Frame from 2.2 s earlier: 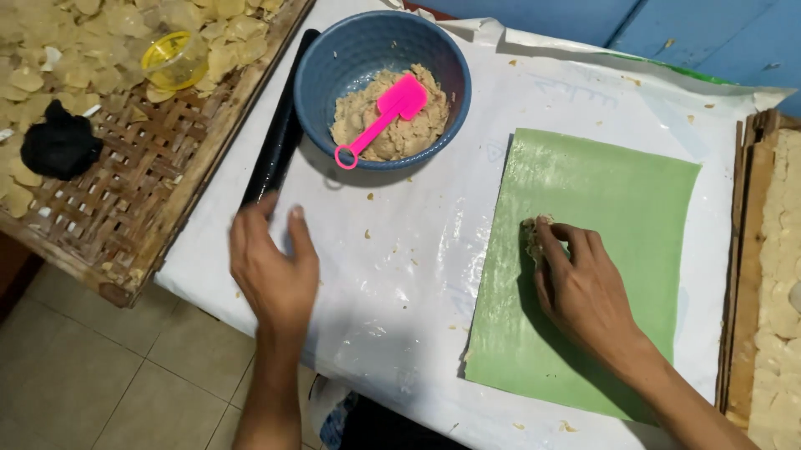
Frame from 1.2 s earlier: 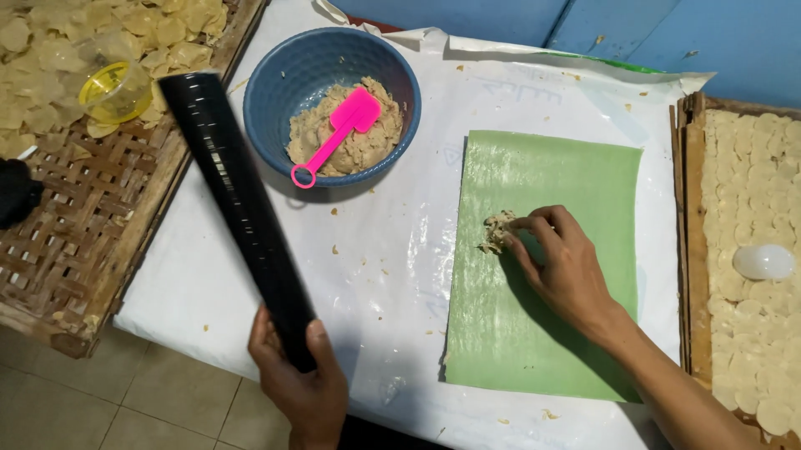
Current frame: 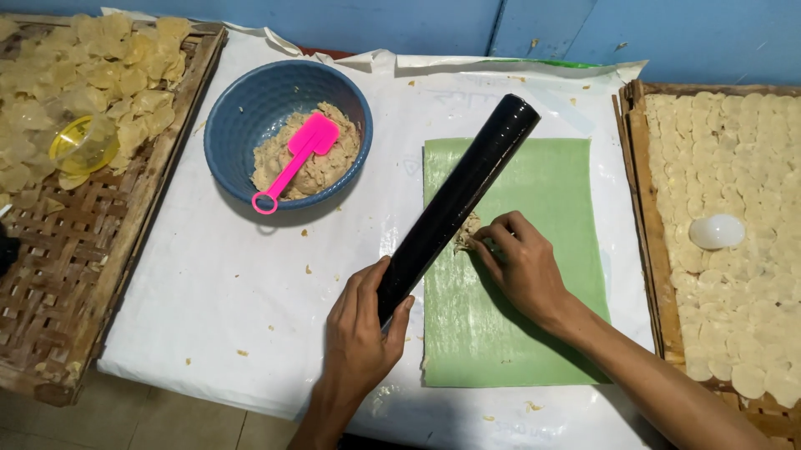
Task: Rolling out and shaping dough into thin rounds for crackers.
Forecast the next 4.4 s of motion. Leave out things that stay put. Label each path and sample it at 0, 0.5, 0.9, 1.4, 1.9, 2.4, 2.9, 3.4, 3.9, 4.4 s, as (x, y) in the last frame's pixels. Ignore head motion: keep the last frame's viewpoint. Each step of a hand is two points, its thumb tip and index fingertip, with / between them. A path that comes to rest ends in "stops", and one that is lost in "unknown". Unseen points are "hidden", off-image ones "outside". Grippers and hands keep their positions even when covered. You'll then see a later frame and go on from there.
black rolling pin: (446, 212) (477, 216) (470, 220) (473, 240) (471, 237) (461, 204) (469, 197) (472, 197) (474, 222) (474, 214)
piece of beige dough: (467, 233) (470, 244) (470, 241) (465, 242) (467, 255) (466, 241) (461, 242) (460, 234) (457, 225) (461, 237)
left hand: (406, 299)/(384, 261) (408, 255)/(412, 218) (416, 243)/(434, 210) (427, 286)/(430, 241) (441, 233)/(412, 199) (440, 224)/(428, 189) (430, 224)/(428, 185) (440, 191)/(419, 159) (439, 263)/(431, 214) (451, 204)/(426, 169)
right hand: (474, 243)/(480, 239) (493, 271)/(473, 251) (513, 196)/(521, 172) (508, 258)/(526, 206) (497, 217)/(500, 181) (507, 134)/(522, 111) (506, 165)/(510, 143) (483, 158)/(489, 125) (495, 232)/(511, 177) (491, 180)/(495, 148)

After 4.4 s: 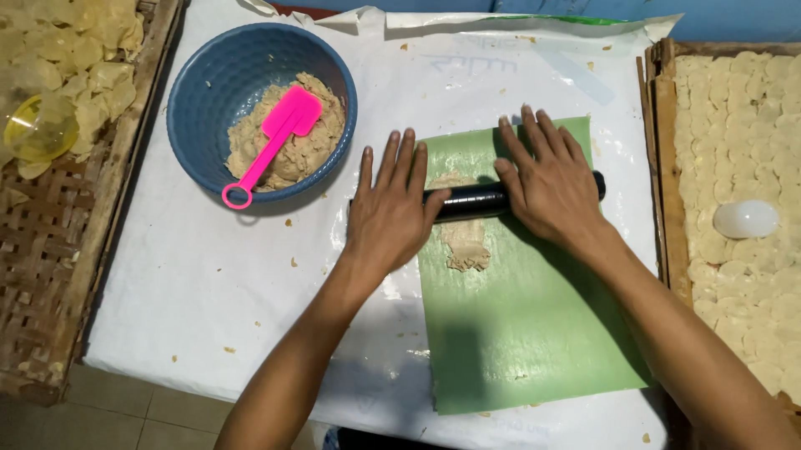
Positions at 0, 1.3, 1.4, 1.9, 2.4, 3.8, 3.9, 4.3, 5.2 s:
black rolling pin: (477, 200) (484, 230) (483, 241) (497, 297) (490, 264) (486, 227) (480, 223) (476, 173) (492, 254)
left hand: (451, 190)/(422, 148) (454, 217)/(422, 170) (460, 255)/(428, 200) (450, 331)/(438, 291) (439, 292)/(426, 247) (436, 248)/(431, 217) (435, 246)/(430, 215) (429, 142)/(401, 111) (449, 308)/(434, 275)
right hand: (497, 161)/(501, 122) (501, 180)/(512, 134) (498, 221)/(510, 164) (534, 336)/(538, 280) (499, 291)/(514, 230) (506, 223)/(505, 191) (499, 219)/(496, 190) (474, 110)/(484, 69) (518, 300)/(523, 241)

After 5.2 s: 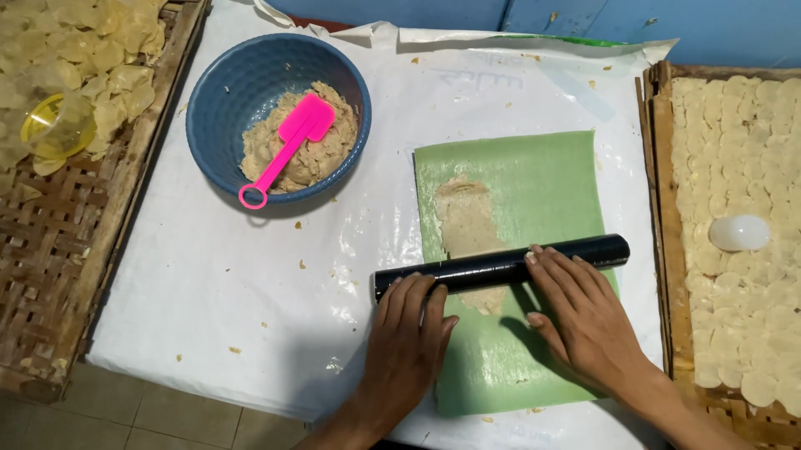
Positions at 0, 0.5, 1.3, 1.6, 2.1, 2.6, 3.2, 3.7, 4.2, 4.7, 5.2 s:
black rolling pin: (501, 269) (510, 282) (503, 265) (497, 232) (512, 313) (520, 369) (484, 222) (483, 172) (470, 132) (463, 93) (496, 148)
left hand: (457, 321)/(443, 287) (472, 345)/(461, 302) (461, 285)/(429, 236) (450, 201)/(419, 162) (456, 368)/(450, 331) (448, 379)/(454, 347) (440, 234)/(436, 203) (452, 153)/(425, 125) (437, 138)/(426, 122) (433, 99)/(406, 107) (435, 178)/(432, 205)
right hand: (525, 316)/(531, 257) (507, 139)/(507, 106) (495, 242)/(494, 196) (502, 165)/(516, 123) (528, 372)/(537, 305) (537, 388)/(545, 335) (485, 195)/(487, 157) (469, 139)/(473, 102) (462, 52)/(483, 30) (485, 115)/(491, 119) (492, 175)/(493, 158)

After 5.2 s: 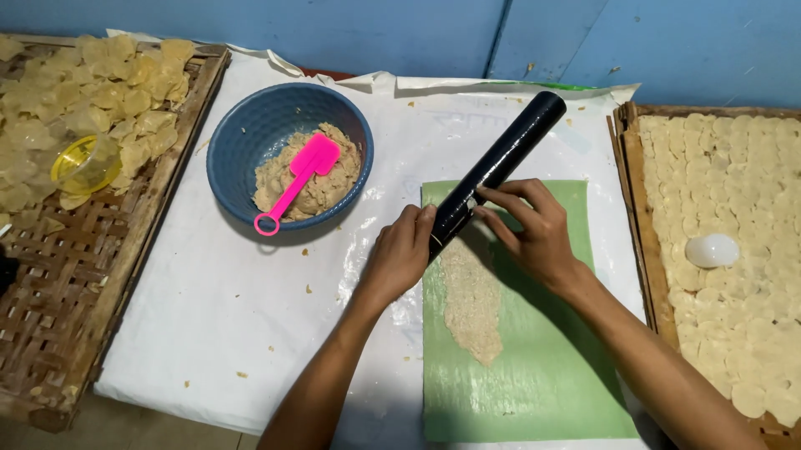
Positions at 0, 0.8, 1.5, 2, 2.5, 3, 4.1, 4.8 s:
black rolling pin: (482, 183) (419, 167) (395, 148) (450, 141) (461, 259) (473, 305) (468, 227) (476, 224)
piece of beige dough: (472, 288) (467, 271) (450, 250) (454, 245) (454, 235) (452, 244) (455, 252) (457, 251)
left hand: (429, 210)/(427, 234) (371, 197)/(406, 218) (352, 191)/(393, 215) (379, 200)/(398, 214) (440, 280)/(429, 248) (433, 360)/(426, 322) (430, 178)/(407, 147) (435, 247)/(431, 214)
right hand: (480, 206)/(480, 191) (488, 354)/(492, 349) (443, 230)/(447, 222) (460, 202)/(459, 198) (488, 228)/(494, 202) (501, 356)/(513, 293) (480, 163)/(490, 135) (497, 222)/(496, 190)

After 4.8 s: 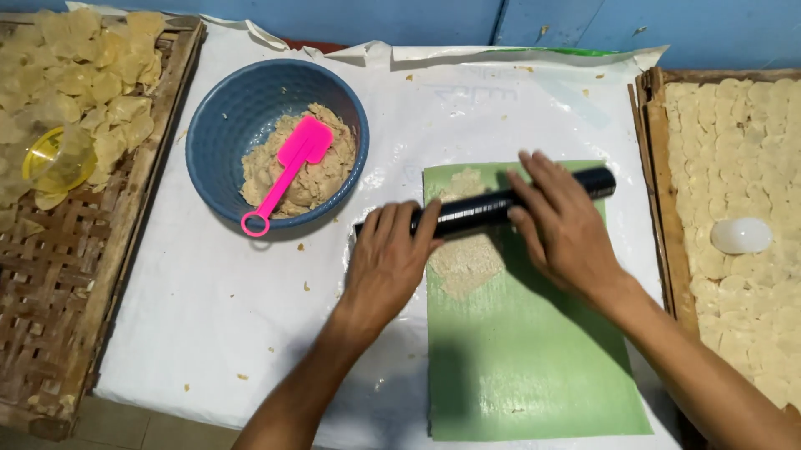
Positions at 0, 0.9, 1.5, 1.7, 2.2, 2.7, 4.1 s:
black rolling pin: (486, 210) (471, 206) (475, 205) (471, 185) (476, 150) (480, 136) (474, 149)
piece of beige dough: (466, 240) (462, 230) (464, 228) (462, 223) (463, 224) (467, 256) (467, 256)
green plastic mat: (526, 296) (518, 293) (520, 292) (516, 295) (517, 300) (525, 314) (525, 314)
left hand: (441, 236)/(436, 201) (443, 222)/(422, 179) (452, 225)/(426, 178) (450, 178)/(417, 142) (453, 105)/(422, 75) (434, 144)/(429, 118) (421, 124)/(412, 166)
right hand: (509, 207)/(508, 171) (488, 187)/(496, 137) (482, 220)/(493, 165) (480, 170)/(488, 130) (499, 77)/(517, 44) (526, 109)/(528, 123) (435, 183)/(441, 171)

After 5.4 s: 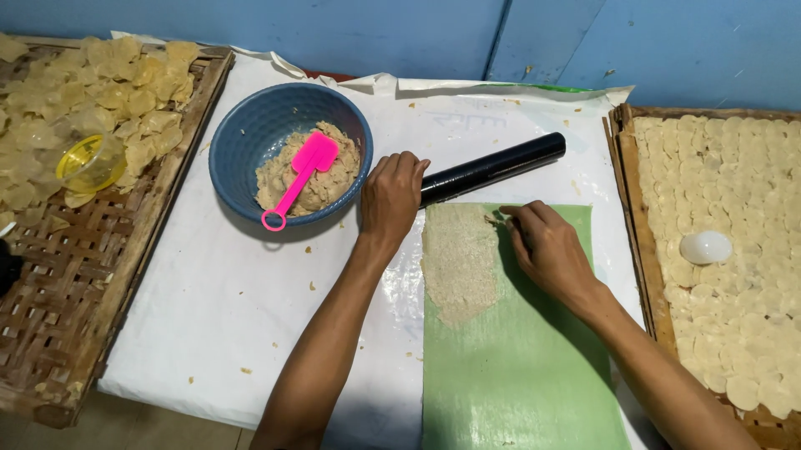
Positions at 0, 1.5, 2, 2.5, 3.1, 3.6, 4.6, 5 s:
black rolling pin: (468, 177) (469, 171) (469, 170) (468, 168) (470, 166) (497, 164) (501, 254) (502, 233)
left hand: (426, 161)/(414, 172) (441, 197)/(427, 173) (442, 196)/(426, 173) (444, 195)/(426, 172) (446, 195)/(426, 172) (454, 202)/(438, 170) (463, 281)/(465, 248) (473, 245)/(459, 207)
right hand: (512, 225)/(505, 213) (510, 222)/(510, 210) (520, 228)/(520, 223) (526, 234)/(530, 234) (521, 237)/(526, 239) (526, 237)/(535, 237) (531, 282)/(533, 238) (514, 226)/(523, 187)

